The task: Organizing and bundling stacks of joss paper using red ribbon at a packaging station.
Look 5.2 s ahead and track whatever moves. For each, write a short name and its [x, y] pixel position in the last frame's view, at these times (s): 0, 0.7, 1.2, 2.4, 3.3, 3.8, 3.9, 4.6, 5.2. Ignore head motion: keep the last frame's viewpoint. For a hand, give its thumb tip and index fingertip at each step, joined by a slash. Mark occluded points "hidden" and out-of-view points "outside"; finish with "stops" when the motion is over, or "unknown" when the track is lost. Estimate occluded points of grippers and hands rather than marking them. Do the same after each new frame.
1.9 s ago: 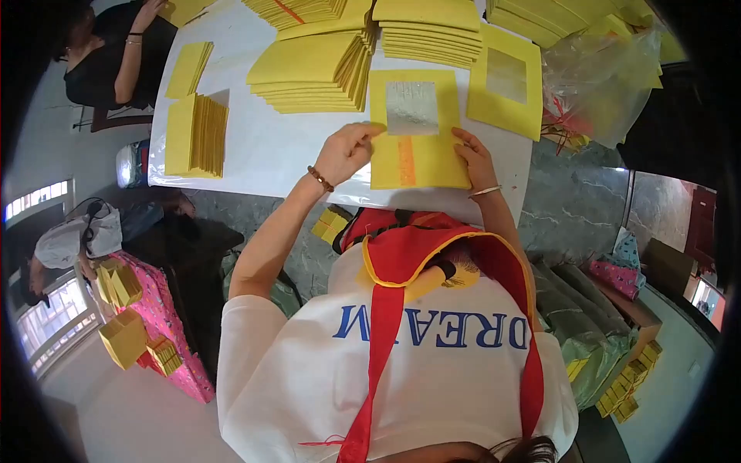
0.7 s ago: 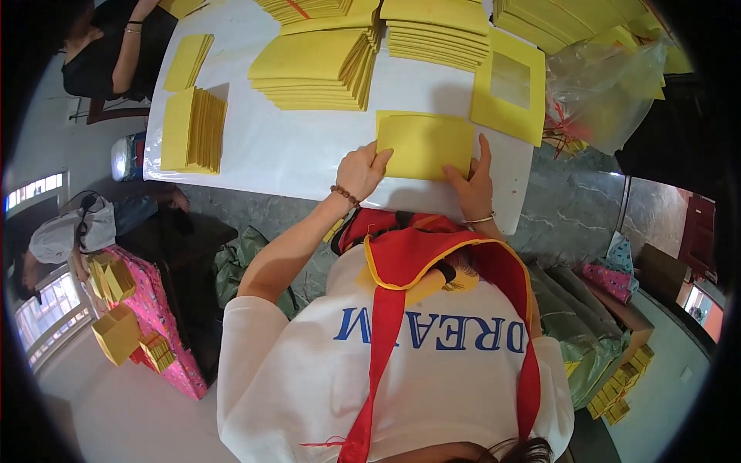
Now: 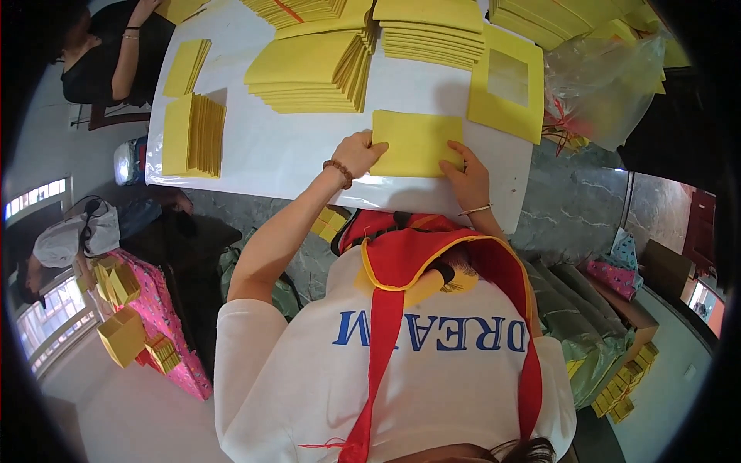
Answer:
folded yellow joss paper with silver foil: [417, 145] [418, 146] [415, 142] [411, 145] [300, 58] [310, 63] [308, 63] [313, 69] [314, 75]
left hand: [385, 144]/[374, 150] [419, 153]/[416, 128] [427, 168]/[432, 139] [408, 181]/[413, 141] [272, 78]/[289, 50] [281, 92]/[302, 61] [283, 96]/[299, 64] [281, 67]/[292, 75] [284, 73]/[299, 79]
right hand: [444, 164]/[451, 144] [443, 163]/[451, 145] [438, 164]/[450, 141] [440, 145]/[446, 120] [470, 156]/[465, 144] [464, 154]/[458, 143] [441, 141]/[436, 132] [333, 78]/[367, 59] [342, 81]/[367, 62]

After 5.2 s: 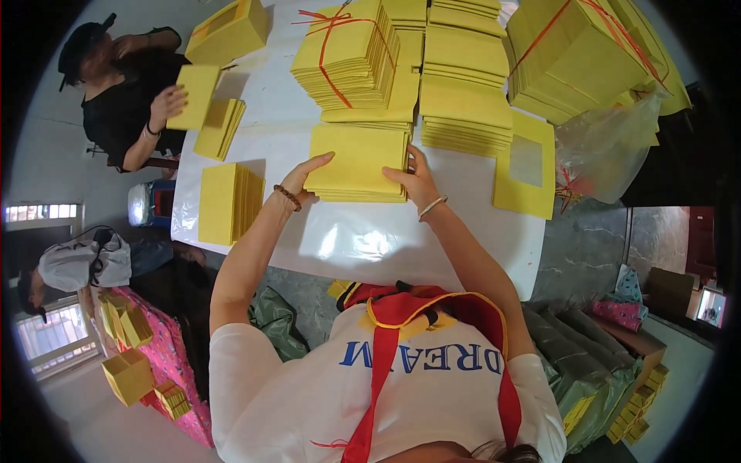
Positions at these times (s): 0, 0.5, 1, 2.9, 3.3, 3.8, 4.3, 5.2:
stack of folded yellow joss paper: [359, 166] [359, 166] [388, 186] [429, 199] [439, 195] [477, 229] [481, 230] [464, 234]
left hand: [330, 155]/[340, 160] [329, 161]/[341, 158] [356, 200]/[339, 140] [414, 248]/[393, 181] [436, 241]/[393, 172] [453, 239]/[410, 187] [440, 217]/[433, 183] [431, 215]/[423, 205]
right hand: [386, 169]/[404, 146] [394, 177]/[413, 147] [412, 225]/[455, 161] [422, 237]/[452, 178] [442, 225]/[446, 177] unknown

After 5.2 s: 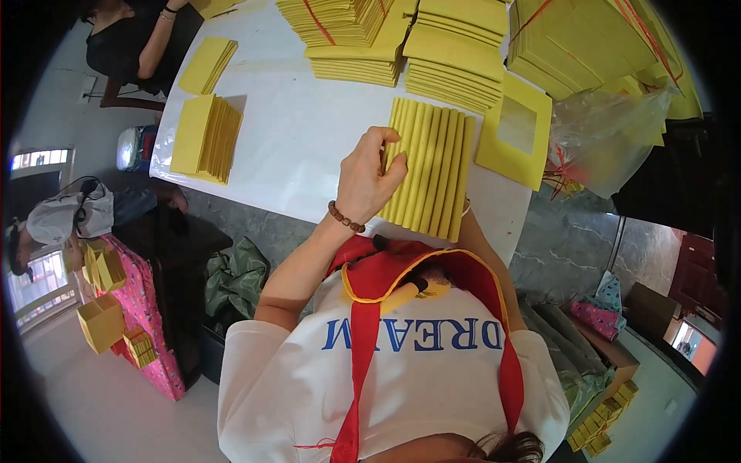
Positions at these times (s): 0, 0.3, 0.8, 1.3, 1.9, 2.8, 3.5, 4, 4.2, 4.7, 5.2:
folded yellow joss paper with silver foil: hidden hidden hidden hidden [422, 170] [409, 156] [420, 159] [437, 165] [437, 168] [437, 191] [430, 196]
stack of folded yellow joss paper: [426, 168] [423, 166] [420, 163] [417, 162] [399, 165] [378, 140] [375, 136] [337, 108] [337, 115] [336, 98] [333, 98]
left hand: [399, 156]/[392, 145] [397, 154]/[395, 142] [410, 158]/[395, 132] [415, 161]/[382, 123] [393, 168]/[363, 121] [385, 149]/[389, 90] [368, 136]/[338, 82] [322, 112]/[304, 107] [324, 118]/[305, 113] [328, 97]/[297, 121] [316, 105]/[287, 119]

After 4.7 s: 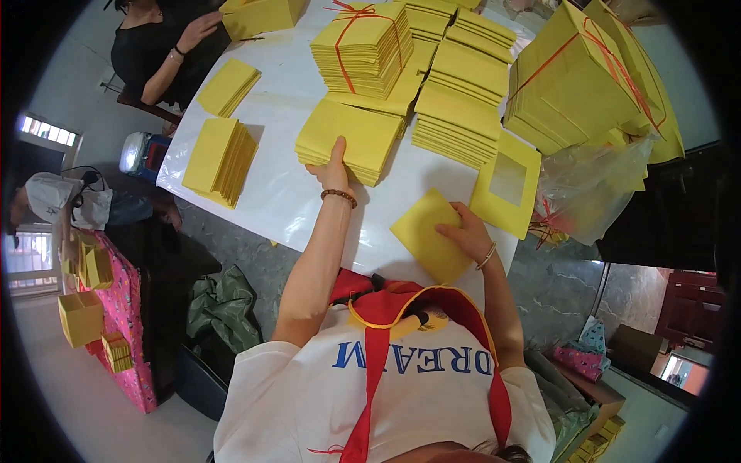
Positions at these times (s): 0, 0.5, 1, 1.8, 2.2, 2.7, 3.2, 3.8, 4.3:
small joss paper bundle tied with red ribbon: [364, 50] [364, 50] [370, 47] [360, 43] [293, 13] [321, 50] [313, 48] stops
left hand: [342, 140]/[309, 158] [332, 146]/[301, 155] [343, 39]/[341, 29] [362, 3]/outside outside [314, 24]/[317, 18] [308, 26]/[306, 17] [358, 79]/[343, 63] [358, 109]/[364, 73]
right hand: [438, 227]/[442, 209] [429, 233]/[435, 206] [408, 210]/[412, 188] [358, 139]/[370, 113] [359, 140]/[370, 118] [371, 133]/[379, 110] [371, 128]/[383, 106] [374, 122]/[386, 102] [403, 111]/[407, 90]

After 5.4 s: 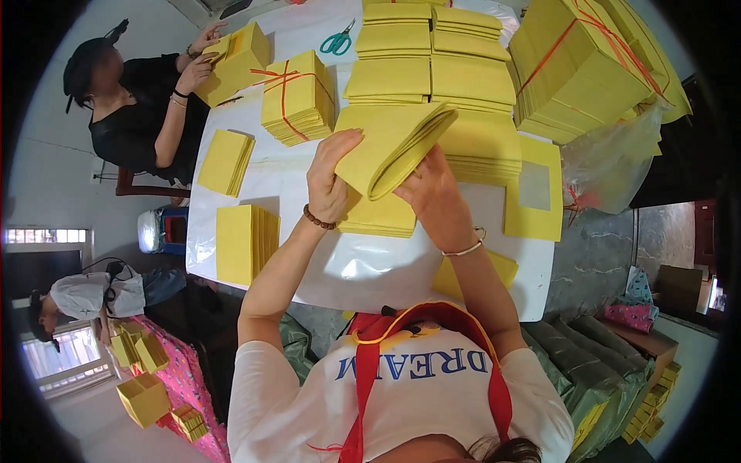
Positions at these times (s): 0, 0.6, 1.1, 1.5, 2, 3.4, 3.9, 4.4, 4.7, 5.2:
stack of folded yellow joss paper: [377, 213] [377, 213] [377, 213] [377, 213] [377, 213] [372, 202] [375, 202] [367, 214] [372, 224] [372, 233]
folded yellow joss paper: [394, 147] [419, 183] [392, 186] [378, 125] stops
left hand: [348, 158]/[358, 138] [368, 199]/[380, 177] [350, 184]/[337, 158] [348, 119]/[335, 105] [347, 127]/[332, 109] [340, 196]/[325, 192] [352, 201]/[328, 193] [350, 220]/[329, 198] [353, 241]/[319, 194] [357, 256]/[340, 207]
right hand: [436, 169]/[417, 130] [429, 216]/[424, 179] [426, 206]/[421, 183] [429, 190]/[431, 169] [414, 189]/[415, 172] [407, 207]/[419, 194] [405, 210]/[410, 193] [408, 221]/[411, 198] [419, 240]/[431, 183] [408, 249]/[415, 197]

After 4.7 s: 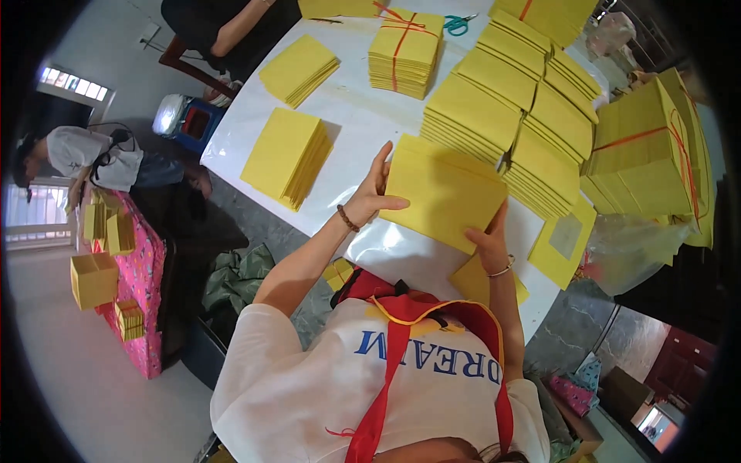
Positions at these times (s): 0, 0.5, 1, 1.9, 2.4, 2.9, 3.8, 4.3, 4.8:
stack of folded yellow joss paper: [443, 193] [433, 202] [491, 142] [525, 29] [533, 26] [529, 22] [524, 29] stops
left hand: [405, 202]/[388, 143] [397, 219]/[401, 166] [444, 162]/[450, 119] [488, 13]/[494, 20] [518, 10]/[520, 19] [516, 8]/[515, 16] [521, 16]/[505, 24] outside [263, 144]/[263, 145]
right hand: [465, 229]/[492, 185] [446, 234]/[475, 191] [496, 181]/[496, 161] [479, 187]/[502, 161] [465, 227]/[470, 216] [472, 226]/[476, 215] [476, 223]/[480, 215] [477, 219]/[479, 211] [386, 207]/[383, 188]

